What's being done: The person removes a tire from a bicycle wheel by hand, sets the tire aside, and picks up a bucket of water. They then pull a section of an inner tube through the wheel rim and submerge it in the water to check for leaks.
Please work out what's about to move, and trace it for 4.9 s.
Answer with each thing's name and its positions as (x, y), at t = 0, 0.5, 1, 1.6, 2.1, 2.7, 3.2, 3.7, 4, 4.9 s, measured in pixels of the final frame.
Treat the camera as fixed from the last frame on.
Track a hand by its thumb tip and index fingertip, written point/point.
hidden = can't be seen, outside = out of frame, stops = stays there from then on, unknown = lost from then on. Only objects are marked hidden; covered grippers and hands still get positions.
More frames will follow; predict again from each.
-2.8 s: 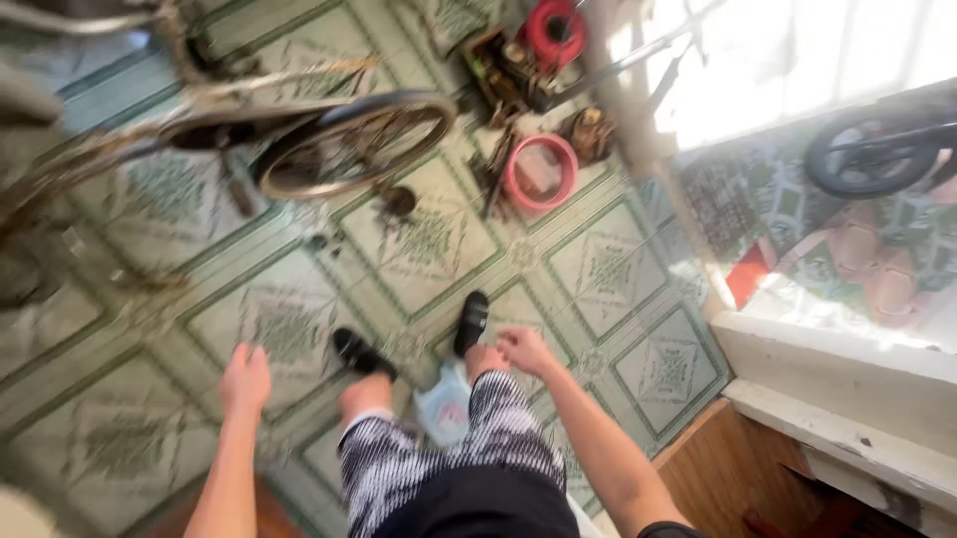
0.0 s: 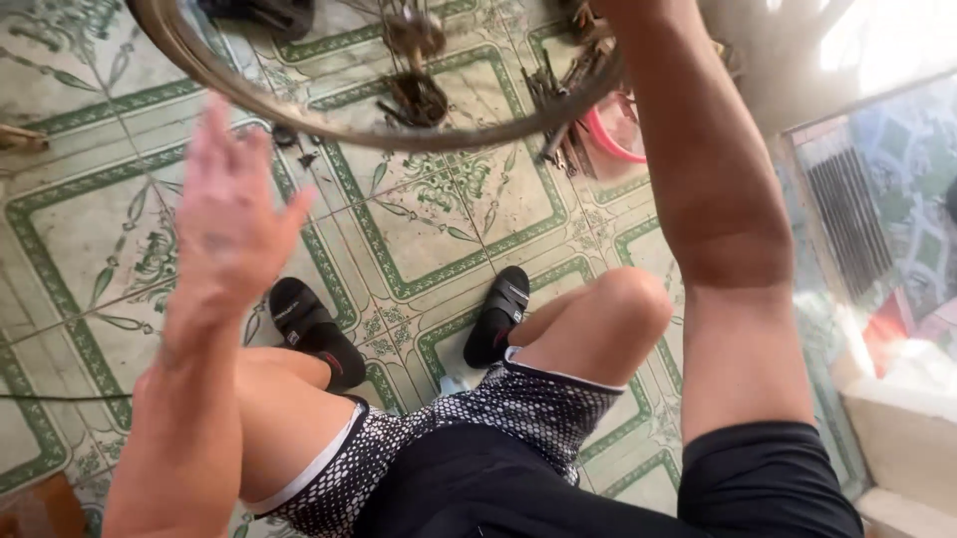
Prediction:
bicycle wheel with tire: hidden (426, 147) (425, 153) (444, 156) (439, 147) (436, 157) (424, 167) (463, 190) (506, 213) (525, 247)
left hand: (314, 195)/(257, 129) (258, 143)/(236, 130) (249, 132)/(239, 117) (282, 153)/(290, 129) (294, 137)/(283, 94) (252, 95)/(244, 84) (285, 105)/(209, 41) (350, 145)/(306, 85) (391, 143)/(364, 72) (406, 271)/(376, 278)

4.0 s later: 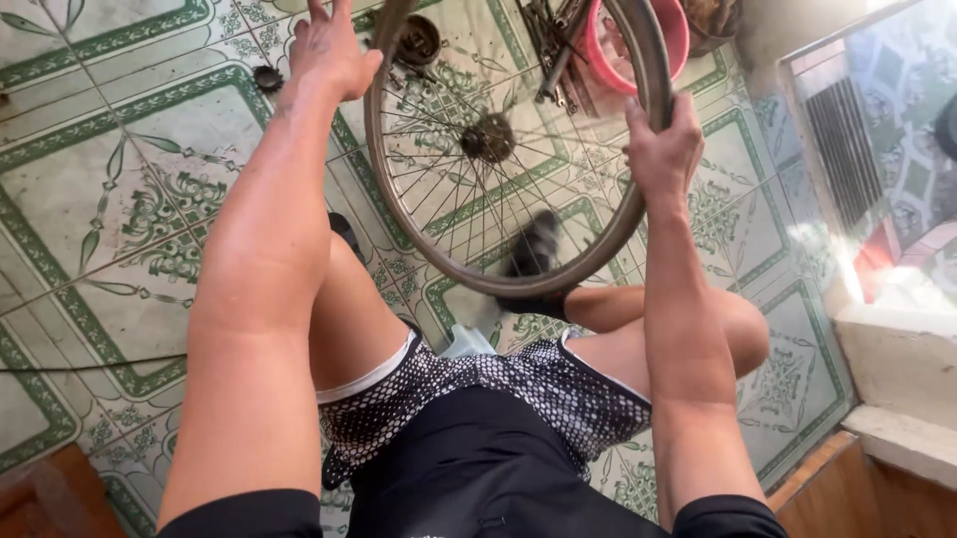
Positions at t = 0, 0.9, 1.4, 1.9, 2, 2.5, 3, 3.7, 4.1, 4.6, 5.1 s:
bicycle wheel with tire: (501, 138) (521, 177) (482, 119) (436, 93) (435, 95) (430, 76) (419, 97) stops
pink plastic bucket: (636, 36) (636, 36) (636, 36) (636, 36) (636, 36) (636, 36) (630, 52) (634, 88) (660, 143) (666, 163) (683, 129)
left hand: (374, 63)/outside (399, 209)/(369, 218) (350, 152)/(323, 162) (301, 123)/(259, 128) (301, 125)/(262, 129) (305, 121)/(267, 128) (408, 178)/(384, 151) (419, 195)/(406, 166) (422, 195)/(409, 166) (420, 195)/(409, 166) (434, 184)/(425, 156)
right hand: (632, 102)/(651, 108) (640, 191)/(643, 201) (601, 154)/(600, 165) (551, 141)/(549, 154) (548, 143)/(545, 157) (548, 129)/(549, 150) (612, 107)/(599, 117) (631, 148)/(624, 152) (662, 202)/(656, 205) (693, 204)/(702, 218) (536, 84)/(564, 71)

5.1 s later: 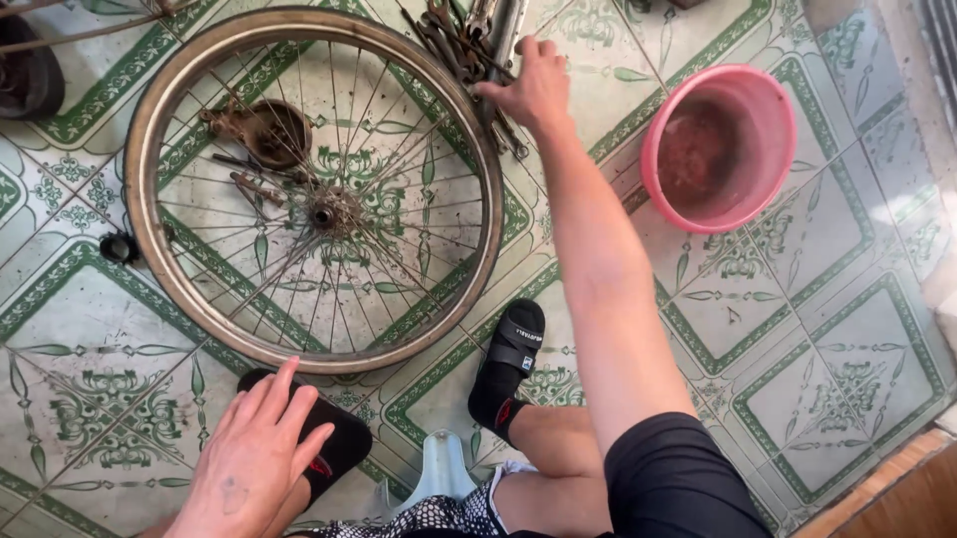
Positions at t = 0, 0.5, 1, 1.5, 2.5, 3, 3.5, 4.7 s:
bicycle wheel with tire: (317, 194) (317, 194) (317, 194) (317, 194) (317, 194) (317, 194) (317, 194) (351, 179)
bunch of metal hand tools: (470, 52) (462, 11) (471, 10) (523, 25) (566, 65) (585, 117) stops
left hand: (326, 428)/(310, 383) (328, 413)/(308, 375) (329, 410)/(305, 368) (325, 405)/(302, 366) (319, 404)/(292, 369) (317, 401)/(291, 366) (317, 397)/(291, 358) (300, 269)/(248, 269)
right hand: (483, 86)/(523, 46) (453, 73)/(498, 15) (460, 80)/(482, 37) (510, 82)/(534, 72) (568, 114)/(594, 99) (584, 108)/(579, 95) (578, 107)/(577, 96) unknown

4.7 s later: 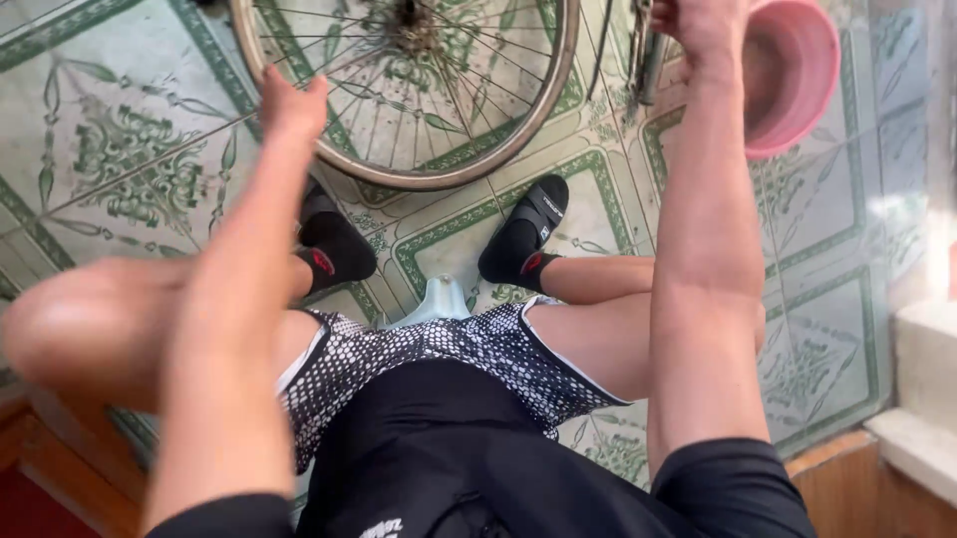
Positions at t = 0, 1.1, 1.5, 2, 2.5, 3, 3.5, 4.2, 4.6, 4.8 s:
bicycle wheel with tire: (407, 22) (444, 26) (458, 80) (454, 82) (450, 79) (444, 33) (436, 66) (440, 71) (437, 61) (437, 48)
thin dark metal rod: hidden (629, 27) (593, 35) (578, 46) (509, 190) (500, 211) (494, 201) stops
left hand: (335, 86)/(280, 71) (373, 149)/(347, 153) (381, 157)/(370, 153) (415, 159)/(404, 161) (430, 160)/(424, 158) (435, 157)/(424, 151) (436, 156)/(428, 155) (439, 163)/(431, 151) (429, 152)/(427, 143) (424, 146)/(423, 140)

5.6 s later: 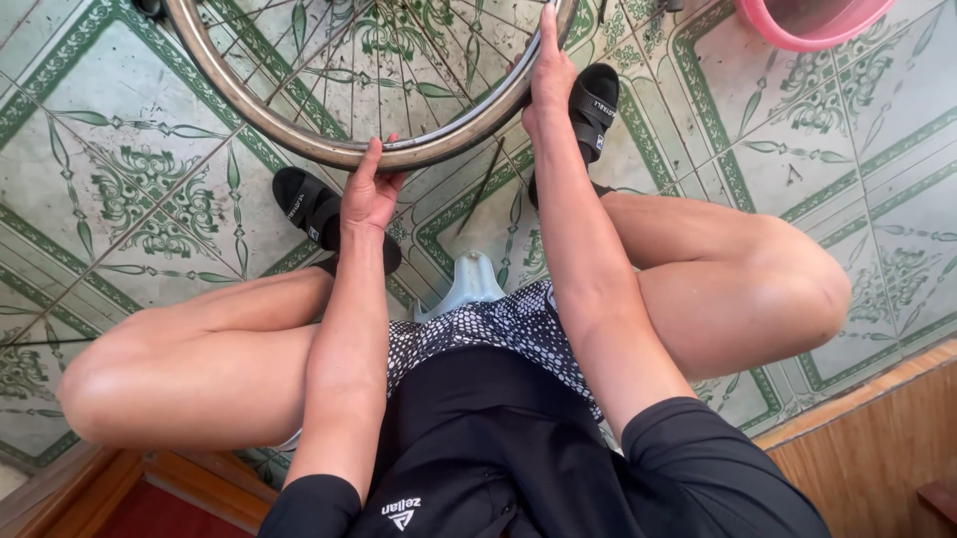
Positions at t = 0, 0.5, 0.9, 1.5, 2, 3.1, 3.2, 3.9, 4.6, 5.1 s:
bicycle wheel with tire: (374, 18) (423, 42) (413, 37) outside (396, 17) (406, 17) (414, 25) outside outside outside
left hand: (375, 145)/(379, 139) (345, 131)/(346, 129) (357, 132)/(366, 125) (340, 122)/(362, 121) (340, 115)/(360, 116) (358, 115)/(381, 119) (363, 115)/(387, 116) (372, 122)/(367, 118) (355, 122)/(346, 113) (362, 123)/(357, 119)
right hand: (548, 14)/(531, 43) (578, 26)/(555, 56) (539, 52)/(518, 75) (558, 37)/(535, 73) (523, 65)/(508, 90) (533, 82)/(508, 88) (518, 77)/(506, 86) (535, 88)/(526, 94) (510, 116)/(511, 119) (507, 122)/(518, 120)

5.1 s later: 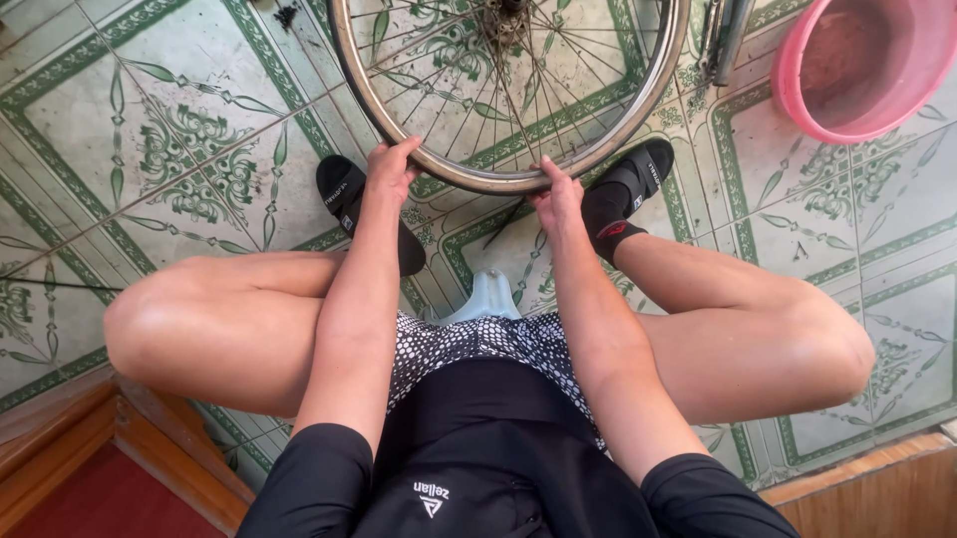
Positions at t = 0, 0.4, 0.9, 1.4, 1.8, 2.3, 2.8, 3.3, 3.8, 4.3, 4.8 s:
bicycle wheel with tire: (507, 30) (501, 62) (507, 59) (530, 29) (527, 18) (510, 15) outside outside (500, 9) (495, 27) (510, 35)
left hand: (416, 140)/(411, 136) (421, 150)/(421, 143) (428, 147)/(432, 141) (419, 112)/(411, 105) (436, 125)/(429, 118) (431, 120)/(432, 123) (423, 105)/(422, 104) (427, 129)/(430, 133) (431, 132)/(432, 132) (442, 135)/(445, 131) (460, 141)/(451, 131)
right hand: (545, 161)/(554, 163) (555, 154)/(564, 154) (577, 144)/(558, 160) (575, 137)/(566, 154) (588, 132)/(573, 147) (602, 115)/(585, 138) (584, 128)/(568, 136) (555, 132)/(559, 144) (576, 135)/(567, 142) (555, 130)/(543, 142) (591, 114)/(579, 136)

